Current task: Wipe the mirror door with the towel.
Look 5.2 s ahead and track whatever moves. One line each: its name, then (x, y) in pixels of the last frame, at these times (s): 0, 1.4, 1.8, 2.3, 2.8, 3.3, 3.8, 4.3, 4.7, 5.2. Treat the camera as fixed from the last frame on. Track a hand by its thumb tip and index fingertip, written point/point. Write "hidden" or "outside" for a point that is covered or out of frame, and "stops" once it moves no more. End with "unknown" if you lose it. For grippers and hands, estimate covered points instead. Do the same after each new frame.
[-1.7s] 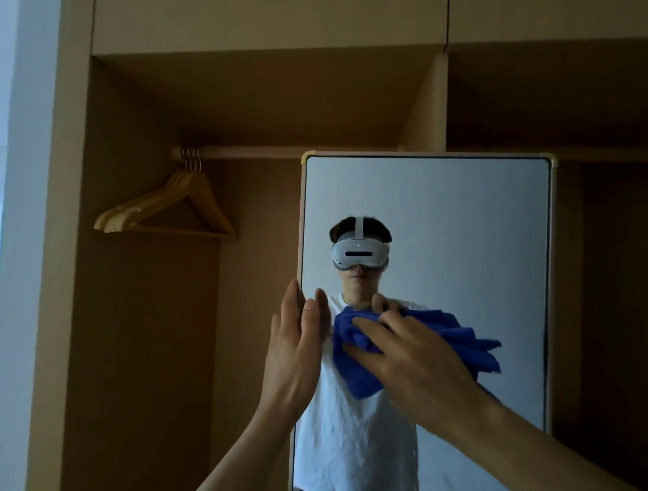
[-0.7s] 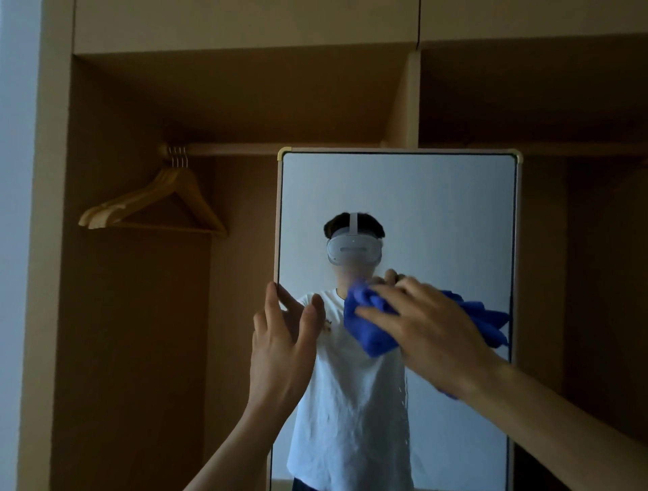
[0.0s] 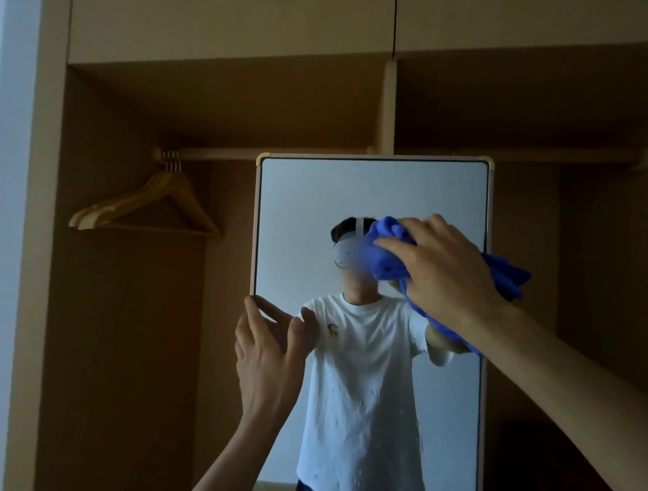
blue towel: (435, 273) (452, 248) (384, 316) (468, 274) (482, 280) (492, 288) (491, 288) (468, 294) (423, 300) (266, 303)
left hand: (298, 315)/(248, 292) (297, 320)/(251, 294) (293, 319)/(255, 294) (292, 324)/(253, 297) (300, 322)/(252, 295) (302, 295)/(251, 275) (295, 301)/(249, 278) (281, 311)/(262, 293) (257, 313)/(262, 306) (220, 298)/(259, 303)
right hand: (415, 274)/(389, 251) (436, 235)/(421, 205) (367, 318)/(338, 297) (452, 284)/(417, 258) (465, 291)/(433, 263) (475, 299)/(442, 272) (472, 281)/(450, 252) (475, 275)/(487, 243) (430, 277)/(442, 252) (259, 294)/(268, 257)

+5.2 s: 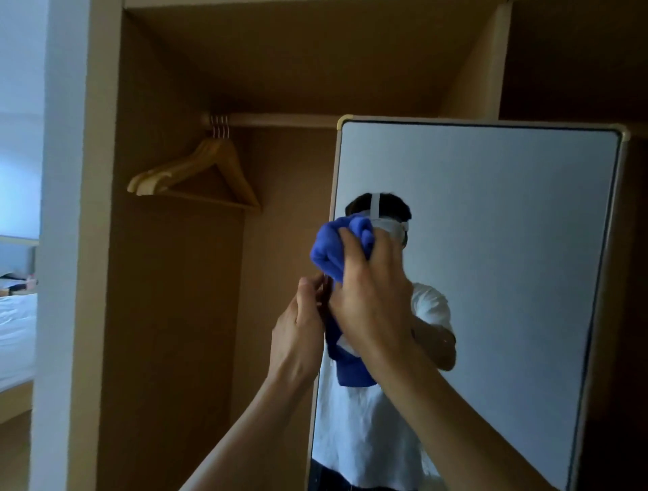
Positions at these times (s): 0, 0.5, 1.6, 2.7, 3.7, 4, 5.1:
blue towel: (346, 283) (395, 293) (386, 355) (419, 413) (475, 417) (515, 345) (467, 363)
left hand: (302, 276)/(334, 282) (281, 289)/(323, 286) (299, 337)/(326, 323) (326, 367)/(317, 332) (358, 375)/(318, 340) (360, 379)/(318, 343) (348, 372)/(318, 342)
right hand: (339, 273)/(349, 233) (377, 309)/(344, 290) (358, 369)/(334, 341) (385, 425)/(361, 401) (462, 439)/(417, 400) (498, 345)/(463, 306) (447, 380)/(415, 350)

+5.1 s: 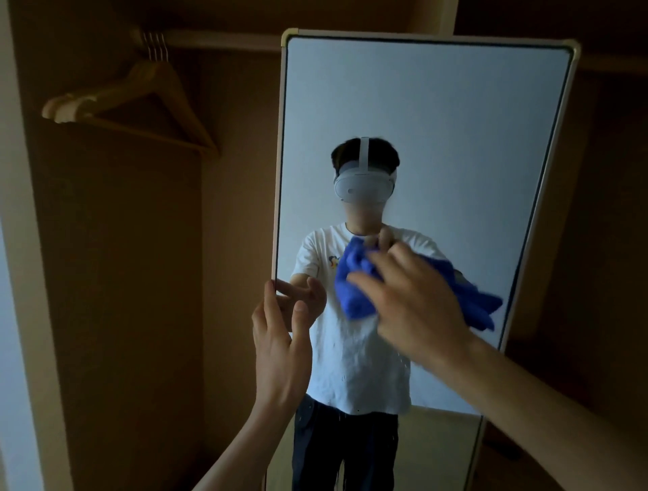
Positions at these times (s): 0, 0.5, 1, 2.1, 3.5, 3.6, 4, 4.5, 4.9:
blue towel: (407, 285) (389, 300) (450, 310) (487, 343) (485, 367) (474, 374) (470, 376) (462, 376) (492, 355)
left hand: (298, 300)/(272, 276) (296, 299)/(279, 276) (320, 309)/(271, 281) (316, 315)/(271, 287) (313, 371)/(266, 336) (316, 370)/(267, 336) (308, 374)/(265, 337) (302, 374)/(271, 336) (298, 344)/(270, 306)
right hand: (388, 301)/(362, 277) (370, 314)/(340, 291) (441, 327)/(408, 292) (484, 361)/(447, 330) (491, 382)/(471, 336) (477, 386)/(464, 338) (470, 376)/(472, 334) (464, 366)/(469, 331) (489, 335)/(502, 304)

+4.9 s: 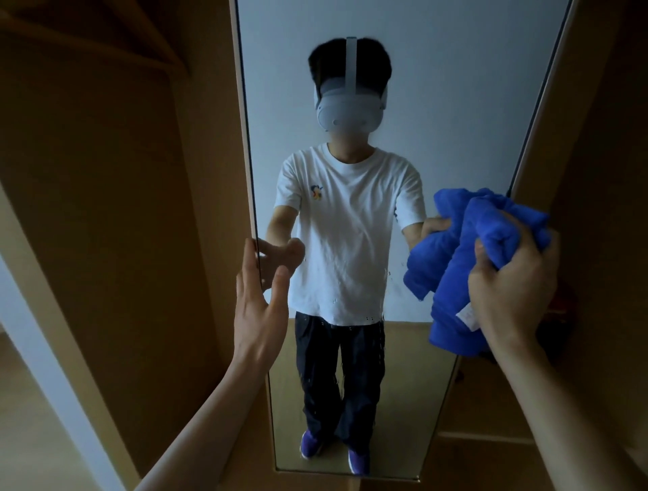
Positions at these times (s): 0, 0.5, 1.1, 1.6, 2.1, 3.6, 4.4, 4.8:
blue towel: (481, 268) (367, 238) (318, 245) (310, 284) (320, 285) (383, 285) (407, 325) (431, 308)
left hand: (282, 267)/(252, 233) (240, 259)/(253, 241) (219, 254)/(257, 238) (225, 261)/(255, 248) (231, 270)/(260, 257) (286, 318)/(253, 271) (293, 315)/(253, 276) (295, 315)/(253, 279)
right hand: (480, 249)/(496, 216) (365, 226)/(371, 188) (307, 263)/(275, 238) (288, 293)/(267, 273) (304, 297)/(280, 273) (368, 298)/(340, 269) (392, 338)/(363, 316) (425, 328)/(394, 298)

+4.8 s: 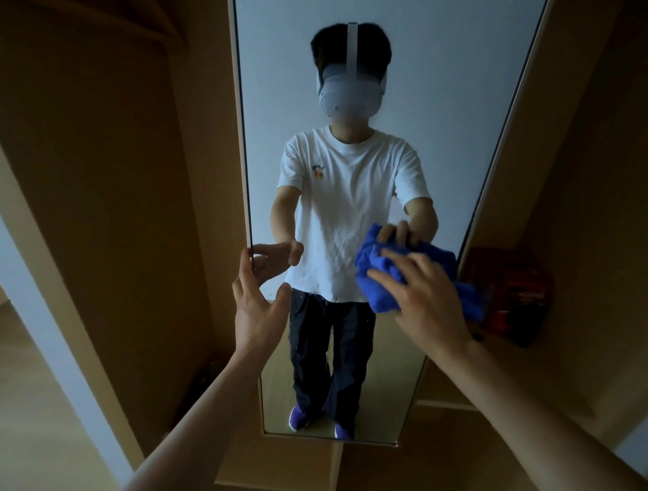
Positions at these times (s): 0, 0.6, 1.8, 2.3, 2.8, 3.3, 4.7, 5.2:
blue towel: (411, 279) (429, 300) (454, 297) (442, 273) (374, 273) (264, 298) (305, 316) (302, 334)
left hand: (284, 283)/(245, 249) (286, 284)/(244, 252) (288, 289)/(246, 255) (283, 289)/(251, 256) (252, 270)/(250, 255) (223, 265)/(268, 270) (225, 303)/(257, 299) (231, 310)/(259, 307)
right hand: (404, 298)/(377, 270) (420, 321)/(393, 291) (459, 296)/(452, 256) (443, 276)/(456, 238) (377, 269)/(386, 231) (247, 292)/(248, 262) (283, 323)/(271, 303) (276, 346)/(264, 326)

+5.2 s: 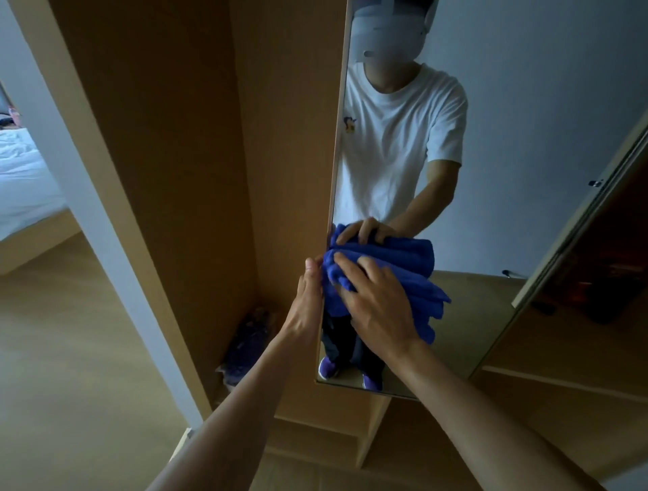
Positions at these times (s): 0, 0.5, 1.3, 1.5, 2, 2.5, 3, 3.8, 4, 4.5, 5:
blue towel: (381, 288) (413, 294) (447, 284) (457, 290) (481, 292) (503, 286) (524, 289) (547, 301) (555, 278) (544, 298) (518, 291)
left hand: (308, 256)/(330, 256) (317, 261)/(322, 256) (338, 270)/(327, 256) (342, 272)/(325, 256) (357, 278)/(321, 259) (363, 284)/(321, 261) (367, 288)/(322, 261) (360, 288)/(320, 261) (358, 289)/(320, 262) (357, 288)/(323, 260) (332, 268)/(325, 251)
right hand: (352, 298)/(339, 277) (391, 299)/(370, 282) (434, 292)/(403, 267) (439, 297)/(412, 275) (466, 302)/(434, 276) (489, 297)/(459, 268) (513, 305)/(480, 274) (527, 312)/(508, 281) (546, 296)/(536, 258) (548, 294)/(565, 262) (526, 293)/(541, 257)

